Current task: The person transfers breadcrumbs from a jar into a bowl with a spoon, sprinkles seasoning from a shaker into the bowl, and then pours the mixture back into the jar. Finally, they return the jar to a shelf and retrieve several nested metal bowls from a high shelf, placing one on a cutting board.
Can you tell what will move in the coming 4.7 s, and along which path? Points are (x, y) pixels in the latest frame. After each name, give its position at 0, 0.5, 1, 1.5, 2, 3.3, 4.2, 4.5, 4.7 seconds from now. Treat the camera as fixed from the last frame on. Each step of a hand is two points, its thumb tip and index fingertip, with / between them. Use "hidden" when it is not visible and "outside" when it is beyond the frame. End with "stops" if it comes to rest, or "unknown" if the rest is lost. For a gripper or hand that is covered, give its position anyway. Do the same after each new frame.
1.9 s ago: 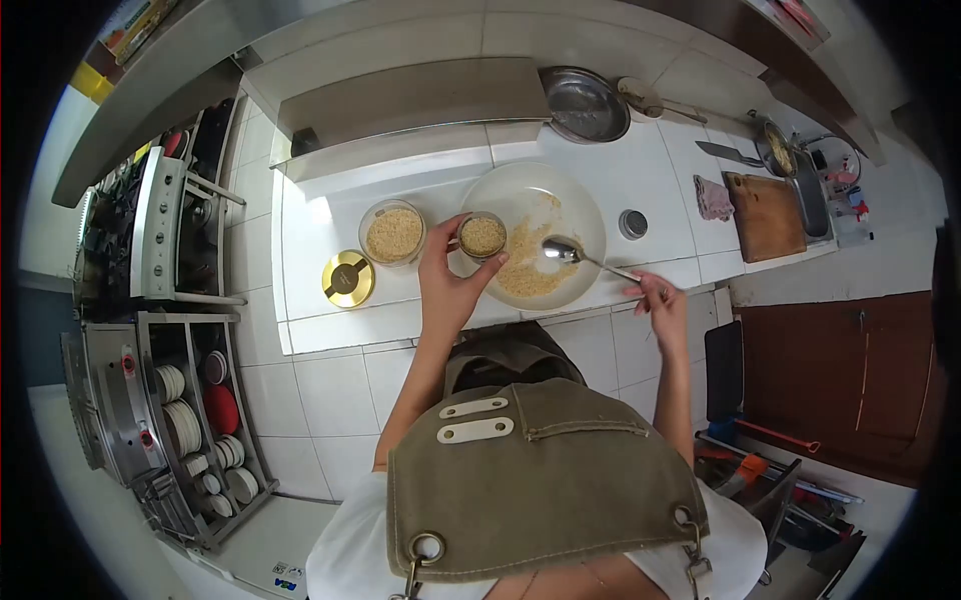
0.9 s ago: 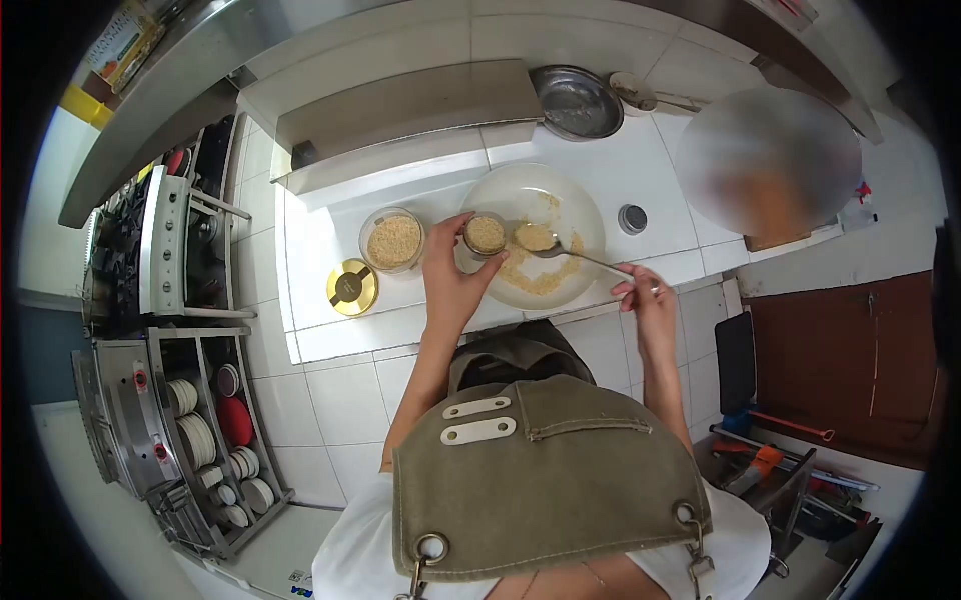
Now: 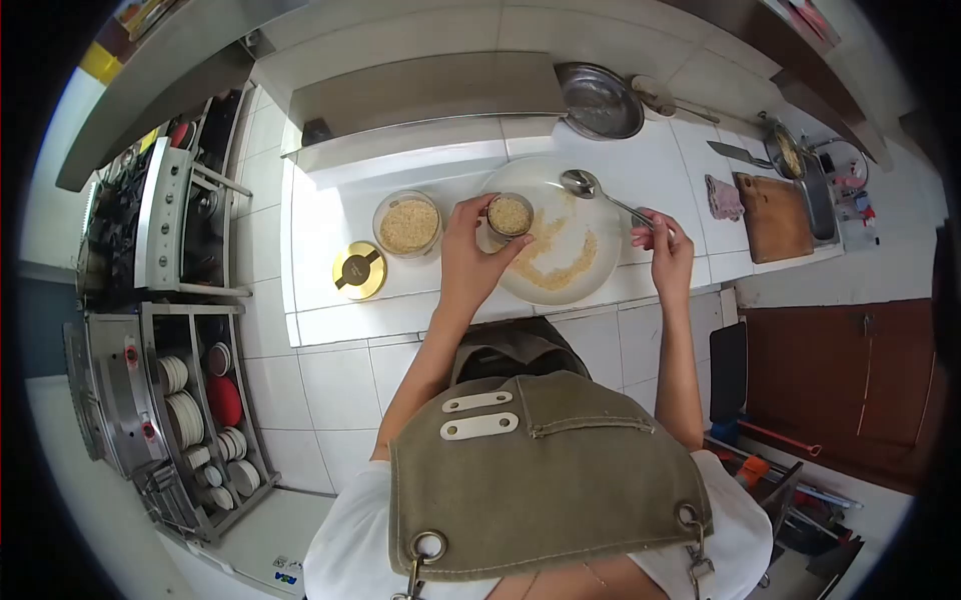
small metal shaker: (508, 219) (502, 225) (501, 230) (496, 229) (535, 240) (522, 242) (556, 278) (558, 286) (565, 254)
perforated metal shaker lid: (643, 219) (643, 219) (643, 219) (643, 219) (643, 219) (648, 221) (592, 280) (594, 280) (599, 251)
metal spoon: (605, 198) (565, 252) (570, 249) (548, 283) (605, 241) (592, 233) stops
left hand: (525, 238)/(496, 197) (519, 243)/(491, 202) (522, 249)/(494, 209) (517, 247)/(489, 208) (550, 259)/(532, 219) (544, 260)/(522, 215) (546, 303)/(573, 253) (551, 305)/(582, 258) (581, 284)/(583, 238)
right hand: (657, 216)/(642, 214) (615, 249)/(601, 249) (630, 261)/(615, 258) (607, 298)/(588, 296) (683, 264)/(660, 262) (644, 228)/(650, 203) (619, 296)/(566, 276) (613, 310)/(566, 267) (600, 280)/(587, 228)

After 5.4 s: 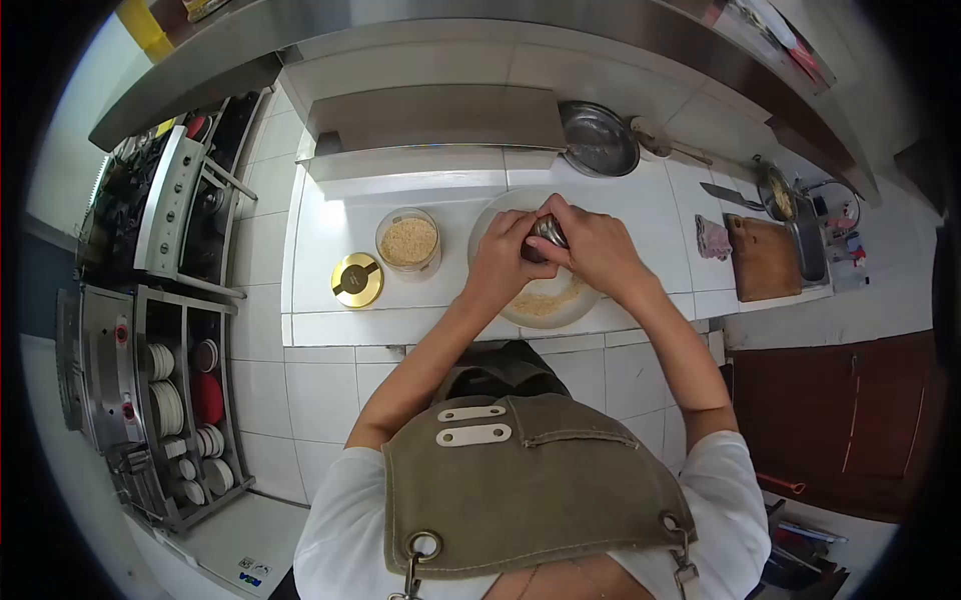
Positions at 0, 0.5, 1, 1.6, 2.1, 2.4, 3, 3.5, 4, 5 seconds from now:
small metal shaker: (539, 243) (532, 245) (537, 238) (536, 234) outside outside outside outside outside hidden
perforated metal shaker lid: (551, 229) (555, 237) (560, 244) (536, 212) hidden outside hidden hidden hidden hidden
metal spoon: (579, 260) (579, 260) (579, 260) (579, 260) (579, 260) (579, 260) (579, 260) (579, 257) (614, 250) (484, 140)
wide white bowl: (538, 262) (538, 262) (538, 262) (538, 262) (538, 262) (538, 262) (546, 253) (545, 251) (590, 239) (356, 177)
left hand: (550, 261)/(542, 218) (519, 240)/(539, 224) (537, 266)/(544, 225) (549, 274)/(536, 186) unknown
right hand: (533, 244)/(553, 217) (623, 215)/(611, 214) (627, 247)/(607, 243) (602, 259)/(581, 255) (567, 266)/(551, 261) (585, 271)/(569, 263) (607, 291)/(608, 282) (607, 277)/(598, 270) (653, 259)/(655, 241) (534, 163)/(525, 163)

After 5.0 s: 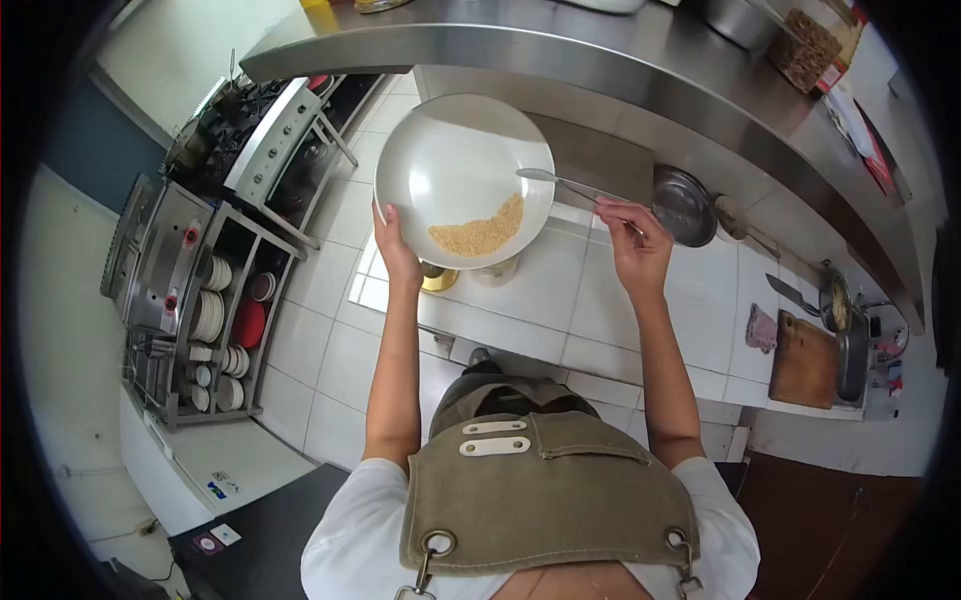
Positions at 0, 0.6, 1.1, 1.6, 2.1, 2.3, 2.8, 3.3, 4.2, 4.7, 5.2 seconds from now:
metal spoon: (575, 184) (515, 228) (520, 234) (515, 240) (527, 235) (514, 248) (515, 244) (530, 222) (532, 236) (539, 239) (529, 236)
wide white bowl: (464, 181) (458, 163) (468, 163) (478, 160) (487, 160) stops
left hand: (390, 201)/(394, 184) (393, 180)/(394, 160) (400, 178)/(400, 157) (407, 175)/(408, 154) (417, 173)/(418, 152) (418, 172)/(419, 151) (421, 170)/(423, 150) (425, 169)/(430, 148) stops
right hand: (612, 215)/(605, 212) (557, 264)/(548, 257) (563, 273)/(553, 267) (559, 282)/(550, 278) (560, 281)/(554, 277) (558, 288)/(552, 285) (565, 280)/(558, 277) (577, 258)/(573, 256) (585, 257)/(581, 256) (590, 268)/(587, 267) (586, 261)/(583, 261)

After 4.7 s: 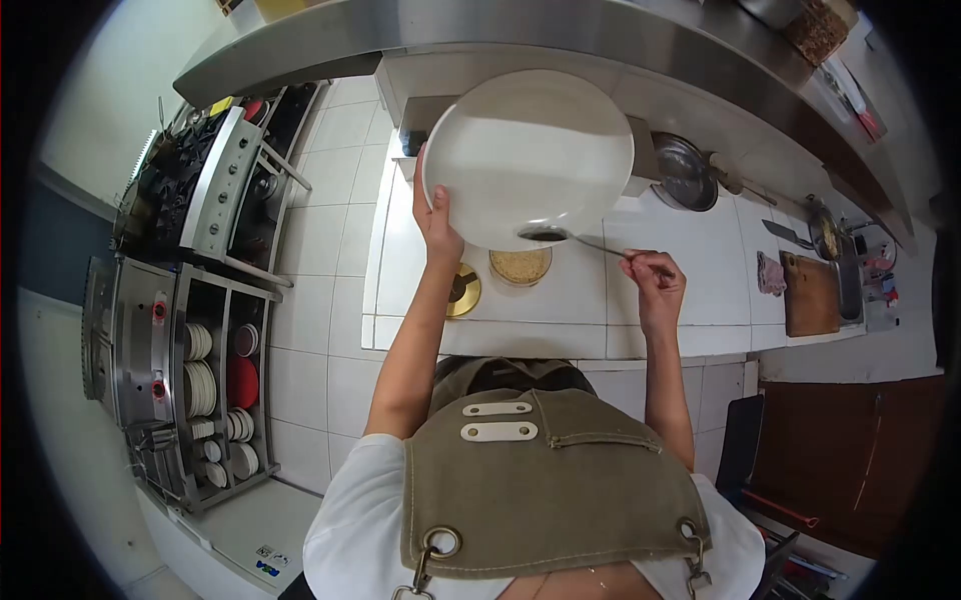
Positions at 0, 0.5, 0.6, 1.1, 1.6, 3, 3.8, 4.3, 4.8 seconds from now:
metal spoon: (583, 242) (573, 240) (573, 240) (573, 232) (558, 230) (726, 374) (737, 545) (737, 588) outside
wide white bowl: (527, 160) (524, 159) (523, 159) (528, 158) (504, 156) (701, 358) (745, 542) (740, 589) outside
right hand: (636, 260)/(632, 260) (632, 256)/(628, 256) (628, 256)/(624, 256) (628, 241)/(624, 242) (617, 236)/(613, 235) (769, 423)/(759, 411) (725, 582)/(722, 576) outside outside

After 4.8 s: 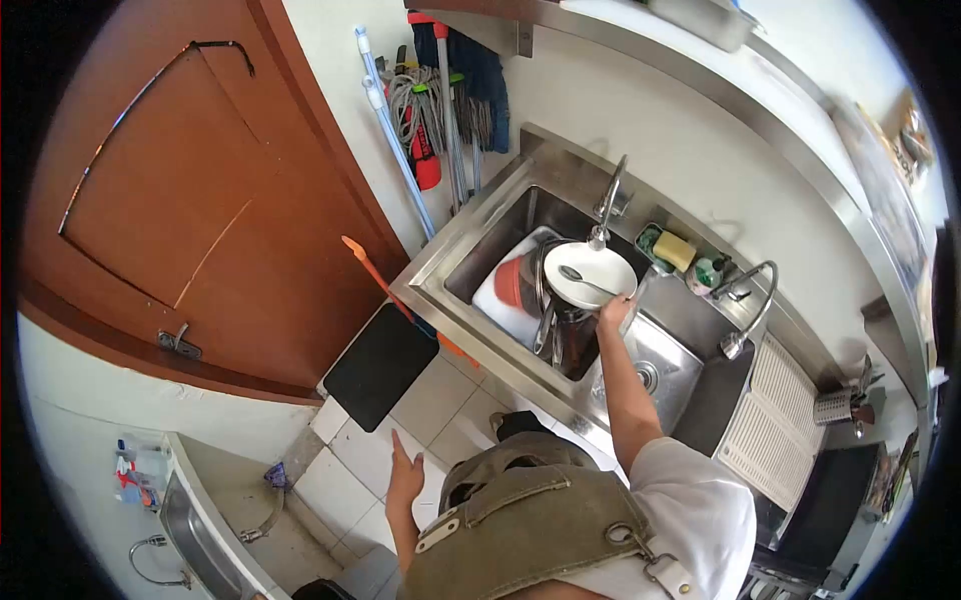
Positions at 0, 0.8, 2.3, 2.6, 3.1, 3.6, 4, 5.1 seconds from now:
metal spoon: (589, 283) (586, 261) hidden hidden hidden hidden hidden hidden
left hand: (421, 454)/(393, 428) (417, 472)/(381, 464) unknown
right hand: (621, 291)/(631, 289) (600, 299)/(593, 301) unknown

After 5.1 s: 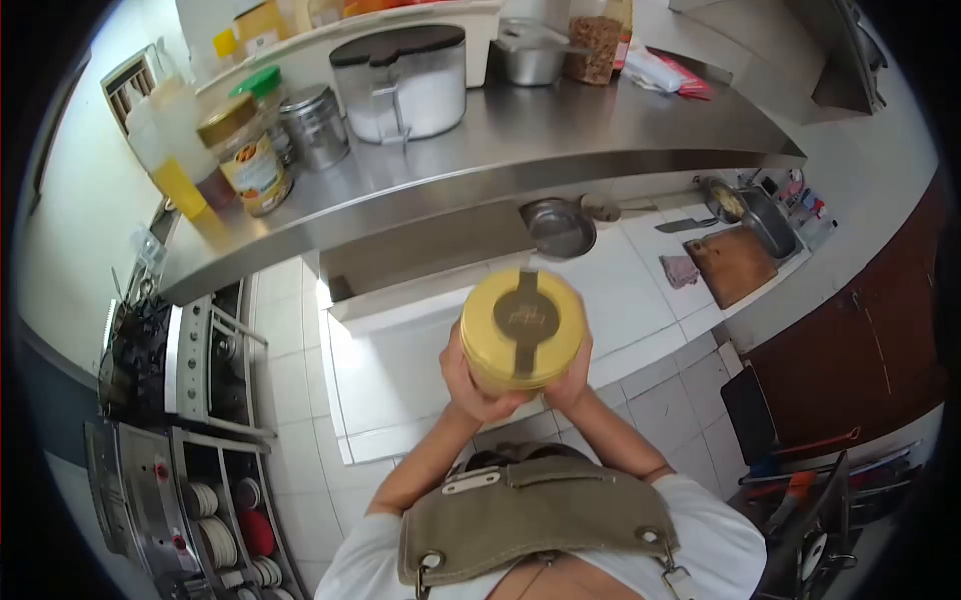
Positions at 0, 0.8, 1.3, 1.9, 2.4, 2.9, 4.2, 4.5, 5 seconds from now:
clear jar of breadcrumbs: (520, 357) (696, 87) (726, 56) (700, 5) (667, 83) (685, 79) (646, 51) (626, 36) hidden
gold jar lid: (524, 321) (724, 32) (732, 29) outside (671, 49) (686, 44) (648, 25) (627, 19) hidden
sauce bottle with red cap: (622, 33) (622, 33) (622, 33) (622, 33) (622, 33) (622, 33) (703, 45) (647, 37) (682, 48)
left hand: (524, 396)/(479, 315) (487, 351)/(472, 311) (417, 398)/(408, 376) (441, 379)/(429, 346) (685, 201)/(691, 124) (677, 96)/(681, 45) (628, 28)/(617, 18) (666, 13)/outside (426, 446)/(407, 459)
right hand: (536, 367)/(540, 276) (704, 97)/(746, 37) (714, 36)/(755, 31) outside (677, 69)/(682, 32) (624, 81)/(616, 58) (696, 22)/(682, 17) (642, 28)/(637, 9) (786, 96)/(781, 74)

